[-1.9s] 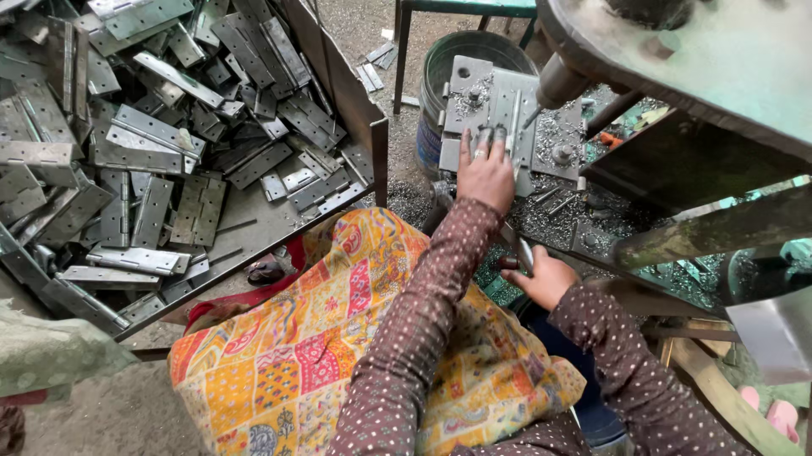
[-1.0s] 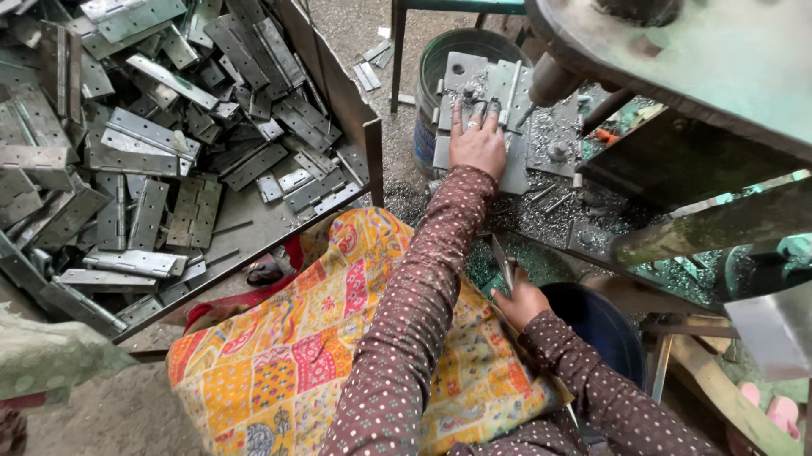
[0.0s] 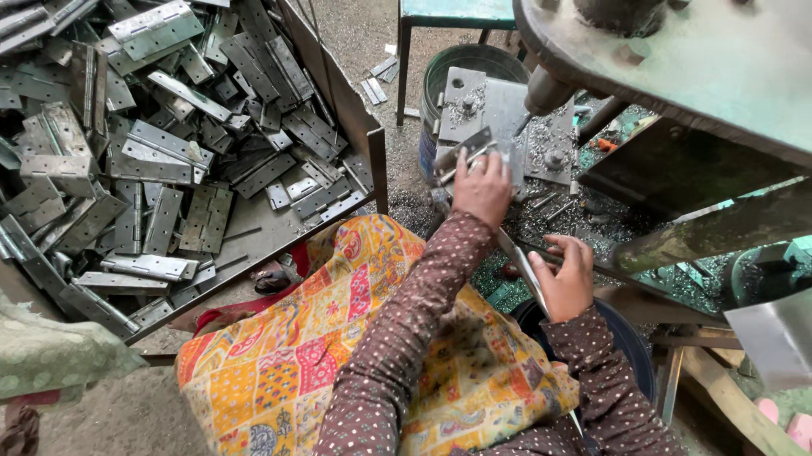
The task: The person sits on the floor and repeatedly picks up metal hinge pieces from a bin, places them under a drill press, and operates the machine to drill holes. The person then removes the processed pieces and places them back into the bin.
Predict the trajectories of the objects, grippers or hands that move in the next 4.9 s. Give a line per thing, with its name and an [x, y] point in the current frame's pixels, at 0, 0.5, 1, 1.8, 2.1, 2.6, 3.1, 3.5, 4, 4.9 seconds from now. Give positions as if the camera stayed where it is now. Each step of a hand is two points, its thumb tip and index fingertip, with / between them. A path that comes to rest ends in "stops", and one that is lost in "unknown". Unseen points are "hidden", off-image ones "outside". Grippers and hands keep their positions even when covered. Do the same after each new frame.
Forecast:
silver steel hinge: [464, 152] [506, 172] [502, 158] [506, 126] [508, 117] [503, 102] stops
rust-stained steel hinge: [206, 218] [206, 218] [206, 218] [206, 218] [206, 218] [206, 218] [206, 218] [219, 224] [247, 211] [499, 151]
metal drill press lever: [524, 266] [522, 266] [501, 274] [516, 262] [505, 274] [500, 270] [512, 247] [523, 247] [515, 246] [513, 254]
left hand: [505, 176]/[505, 151] [497, 203]/[490, 183] [492, 185]/[487, 173] [498, 166]/[495, 161] [496, 174]/[492, 174] [492, 154]/[485, 156] [269, 230]/[254, 221] [192, 256]/[175, 255] [226, 231]/[223, 213] [492, 188]/[488, 177]
right hand: [534, 255]/[549, 238] [529, 261]/[542, 243] [492, 308]/[516, 277] [506, 292]/[530, 282] [492, 302]/[511, 288] [494, 294]/[513, 287] [510, 278]/[535, 275] [519, 280]/[540, 275] [504, 271]/[531, 267] [501, 277]/[528, 269]

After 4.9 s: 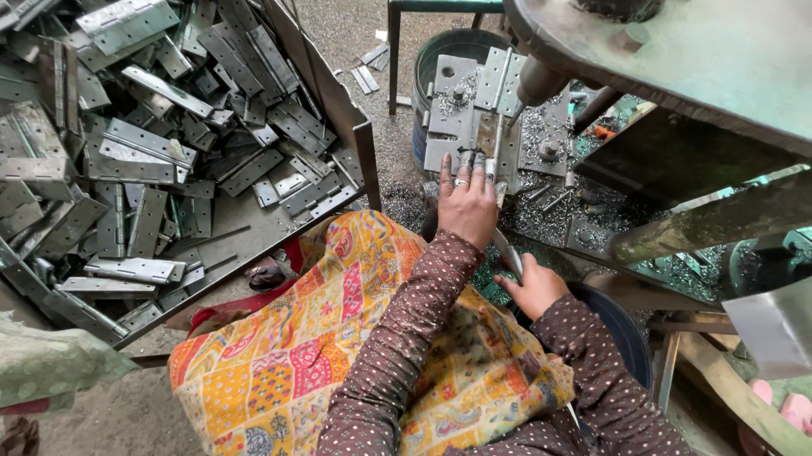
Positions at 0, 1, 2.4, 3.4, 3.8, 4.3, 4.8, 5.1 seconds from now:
rust-stained steel hinge: [495, 149] [497, 141] [487, 127] [500, 112] [500, 96] [497, 169] [506, 162] [458, 143]
metal drill press lever: [510, 256] [513, 248] [506, 259] [512, 260] [498, 275] [512, 259] stops
left hand: [487, 189]/[483, 178] [490, 173]/[484, 173] [458, 234]/[461, 199] [510, 171]/[483, 168] [494, 139]/[485, 133] [488, 220]/[486, 203] [504, 188]/[502, 181] [494, 168]/[495, 155]
right hand: [498, 280]/[525, 271] [500, 280]/[526, 273] [491, 283]/[519, 276] [494, 281]/[522, 273] [490, 296]/[515, 278] [503, 269]/[521, 244] [509, 271]/[521, 250] [507, 270]/[520, 251]

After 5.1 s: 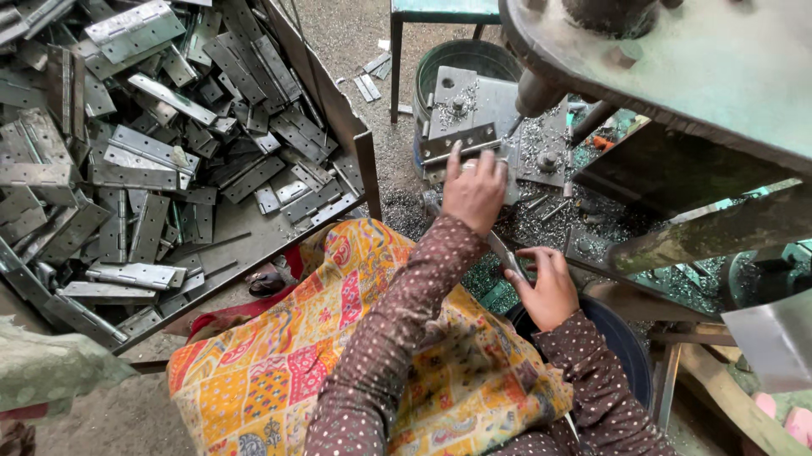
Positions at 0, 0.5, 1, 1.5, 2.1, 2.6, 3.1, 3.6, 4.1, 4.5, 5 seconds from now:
rust-stained steel hinge: [459, 146] [489, 153] [491, 174] [497, 152] [491, 141] [501, 117] [503, 101] stops
metal drill press lever: [509, 260] [511, 261] [510, 266] [501, 276] [494, 279] [496, 277] [504, 272] [512, 253] [541, 247] [539, 241] [530, 234]
grey steel hinge: [148, 228] [148, 228] [148, 228] [148, 228] [148, 228] [148, 228] [148, 228] [148, 228] [148, 228] [148, 228] [183, 240]
shiny folded hinge: [137, 275] [137, 275] [137, 275] [137, 275] [137, 275] [137, 275] [137, 275] [137, 275] [152, 278] [150, 287] [169, 281]
open grey steel hinge: [115, 225] [115, 225] [115, 225] [115, 225] [115, 225] [115, 225] [115, 225] [115, 225] [115, 225] [139, 245] [138, 246]
left hand: [495, 171]/[496, 158] [497, 207]/[484, 178] [496, 220]/[482, 196] [486, 195]/[481, 182] [482, 175]/[478, 172] [493, 165]/[488, 164] [495, 150]/[489, 154] [349, 204]/[336, 197] [156, 285]/[131, 286] [147, 298]/[130, 299] [179, 260]/[148, 263]
right hand: [509, 273]/[521, 254] [507, 275]/[520, 253] [493, 290]/[519, 259] [491, 297]/[514, 284] [487, 304]/[509, 293] [488, 297]/[511, 290] [497, 302]/[522, 286] [505, 285]/[532, 279] [531, 279]/[552, 270] [528, 271]/[555, 257] [525, 266]/[553, 246]

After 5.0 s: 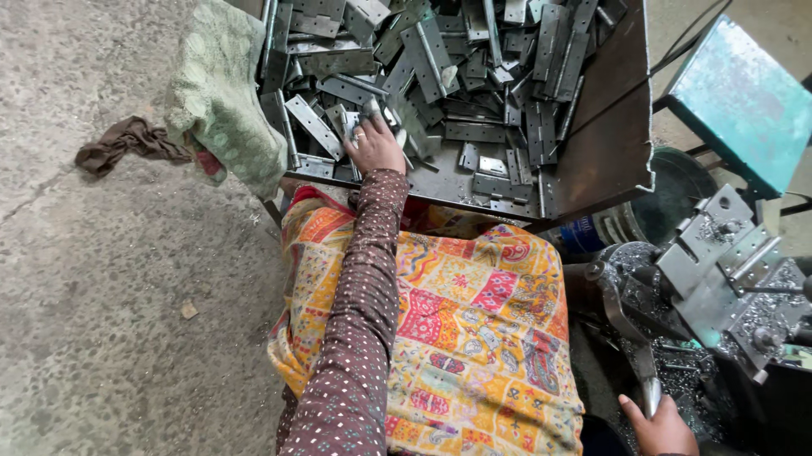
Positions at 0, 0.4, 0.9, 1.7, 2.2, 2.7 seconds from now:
grey steel hinge: [409, 124] [421, 147] [417, 151] [452, 133] [748, 324] [750, 321]
left hand: [393, 136]/[373, 117] [419, 137]/[426, 120] [420, 143]/[423, 142] [456, 137]/[455, 134] [724, 355]/[732, 348] [690, 354]/[728, 349]

